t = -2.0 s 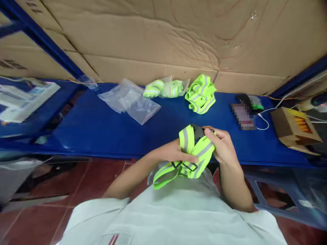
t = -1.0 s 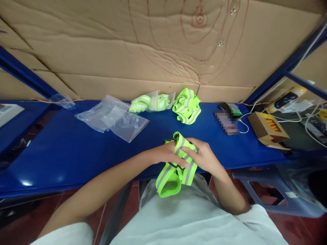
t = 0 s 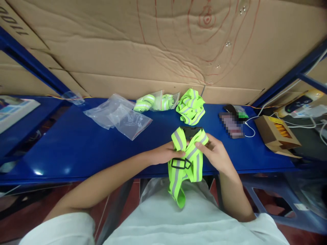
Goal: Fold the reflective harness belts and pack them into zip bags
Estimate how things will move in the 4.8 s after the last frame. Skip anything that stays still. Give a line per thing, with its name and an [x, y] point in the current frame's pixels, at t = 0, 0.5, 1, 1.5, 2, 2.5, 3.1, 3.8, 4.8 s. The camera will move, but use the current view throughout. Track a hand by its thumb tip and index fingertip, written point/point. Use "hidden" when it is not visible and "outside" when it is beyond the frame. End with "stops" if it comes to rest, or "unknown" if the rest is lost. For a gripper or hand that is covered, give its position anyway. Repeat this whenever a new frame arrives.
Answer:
neon yellow reflective harness belt: [186, 159] [185, 161] [185, 163] [182, 160] [182, 162] [186, 159] [186, 157] [180, 165] [188, 159]
left hand: [191, 158]/[194, 147] [190, 149]/[189, 143] [190, 159]/[193, 132] [190, 152]/[189, 142] [192, 160]/[193, 152] [195, 168]/[195, 163] [197, 167]/[198, 155] [191, 174]/[190, 172] [191, 178]/[195, 166]
right hand: [196, 142]/[194, 139] [193, 145]/[194, 131] [196, 143]/[196, 139] [189, 145]/[192, 133] [191, 144]/[198, 156] [195, 140]/[194, 134] [193, 139]/[193, 134] [178, 170]/[179, 152] [188, 152]/[187, 155]

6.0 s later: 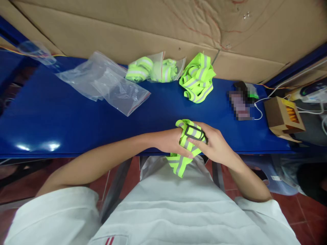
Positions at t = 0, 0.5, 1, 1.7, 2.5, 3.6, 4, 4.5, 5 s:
neon yellow reflective harness belt: [188, 145] [191, 139] [197, 140] [199, 140] [213, 134] [202, 137] [206, 134] [215, 133] [197, 136]
left hand: [194, 159]/[197, 150] [198, 152]/[198, 144] [203, 142]/[197, 145] [195, 153]/[205, 138] [199, 144]/[192, 140] unknown
right hand: [188, 139]/[187, 125] [197, 123]/[200, 131] [209, 122]/[206, 129] [217, 125]/[217, 130] [241, 120]/[237, 120] [231, 117]/[232, 133] [231, 116]/[232, 131] [244, 113]/[244, 130] [232, 117]/[229, 129]

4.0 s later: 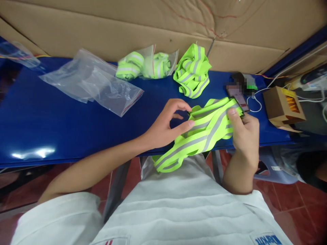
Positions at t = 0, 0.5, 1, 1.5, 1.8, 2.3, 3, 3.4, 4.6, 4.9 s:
neon yellow reflective harness belt: [202, 131] [212, 128] [193, 133] [197, 131] [200, 132] [203, 131] [197, 133] [196, 133] [207, 141] [198, 138]
left hand: [194, 123]/[191, 112] [195, 153]/[200, 133] [175, 120]/[177, 111] [180, 124]/[180, 118] [186, 140]/[184, 119] [185, 142]/[181, 126] [180, 130]/[174, 111] [179, 137]/[170, 119] [211, 161]/[204, 148] [204, 153]/[199, 149]
right hand: [228, 110]/[230, 125] [241, 106]/[242, 123] [229, 111]/[227, 123] [229, 108]/[224, 120] [232, 106]/[228, 120] [233, 105]/[231, 121] [228, 105]/[230, 121] [229, 106]/[233, 121] [221, 119]/[207, 126] [205, 124]/[200, 116]

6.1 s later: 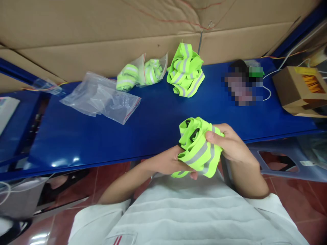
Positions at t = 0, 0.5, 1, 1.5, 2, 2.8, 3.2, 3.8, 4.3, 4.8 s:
neon yellow reflective harness belt: [199, 146] [190, 146] [186, 141] [188, 147] [207, 146] [188, 142] [187, 142] [184, 137] [194, 131] [204, 120]
left hand: [201, 171]/[198, 175] [196, 162]/[194, 172] [199, 159]/[198, 170] [201, 161]/[203, 171] [194, 167]/[195, 177] [193, 156]/[194, 165] [192, 156]/[194, 165] [190, 155]/[186, 160] [195, 149]/[179, 134] [188, 132]/[192, 125]
right hand: [201, 133]/[197, 141] [201, 137]/[187, 129] [188, 154]/[189, 119] [189, 150]/[188, 126] [216, 129]/[201, 134] [182, 152]/[180, 130] [180, 154]/[179, 127] [181, 140]/[180, 124] [195, 131]/[193, 120] [200, 122]/[208, 114]

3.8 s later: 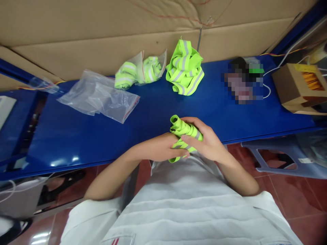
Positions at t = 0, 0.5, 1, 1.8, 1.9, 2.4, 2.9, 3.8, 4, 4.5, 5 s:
neon yellow reflective harness belt: [184, 135] [194, 129] [203, 118] [204, 125] [199, 128] [221, 140] [204, 118] [183, 127] [181, 125] [183, 123] [184, 124]
clear zip bag: [120, 104] [120, 104] [120, 104] [120, 104] [120, 104] [120, 104] [118, 102] [166, 106] [164, 109] [164, 103] [158, 95]
left hand: [189, 154]/[186, 158] [195, 147]/[178, 132] [187, 130]/[191, 123] [188, 135]/[184, 107] [181, 127]/[183, 109] [186, 143]/[201, 108] [125, 113]/[126, 112] [159, 124]/[164, 125] [163, 123]/[165, 124] [162, 122]/[169, 121] [156, 115]/[161, 112]
right hand: [181, 138]/[179, 122] [194, 129]/[193, 118] [200, 120]/[208, 112] [191, 136]/[206, 123] [188, 138]/[204, 123] [190, 156]/[209, 130] [194, 130]/[201, 111] [177, 133]/[172, 118] [174, 126]/[173, 115] [178, 122]/[175, 110] [179, 131]/[176, 115]

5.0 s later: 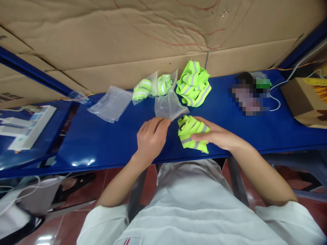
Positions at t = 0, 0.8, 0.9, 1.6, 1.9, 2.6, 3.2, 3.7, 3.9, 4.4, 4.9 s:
neon yellow reflective harness belt: [193, 133] [191, 158] [190, 151] [194, 151] [195, 161] [195, 132] [192, 129] [190, 129] [191, 126] [182, 124] [184, 125]
clear zip bag: [170, 107] [174, 113] [180, 115] [177, 117] [179, 121] [175, 113] [167, 109] [179, 111] [177, 109] [165, 112] [181, 120]
left hand: [167, 124]/[172, 121] [173, 126]/[173, 125] [176, 129]/[177, 129] [175, 129]/[176, 128] [175, 128]/[176, 127] [180, 136]/[175, 128] [188, 128]/[181, 114] [191, 127]/[188, 116] [195, 128]/[193, 117] [193, 132]/[190, 121] [195, 131]/[199, 125]
right hand: [188, 140]/[185, 124] [187, 169]/[177, 137] [187, 162]/[180, 131] [192, 162]/[180, 137] [195, 173]/[180, 155] [189, 135]/[187, 125] [193, 129]/[195, 119] [190, 132]/[196, 114] [194, 124]/[199, 112] [188, 127]/[195, 114] [189, 125]/[200, 127]

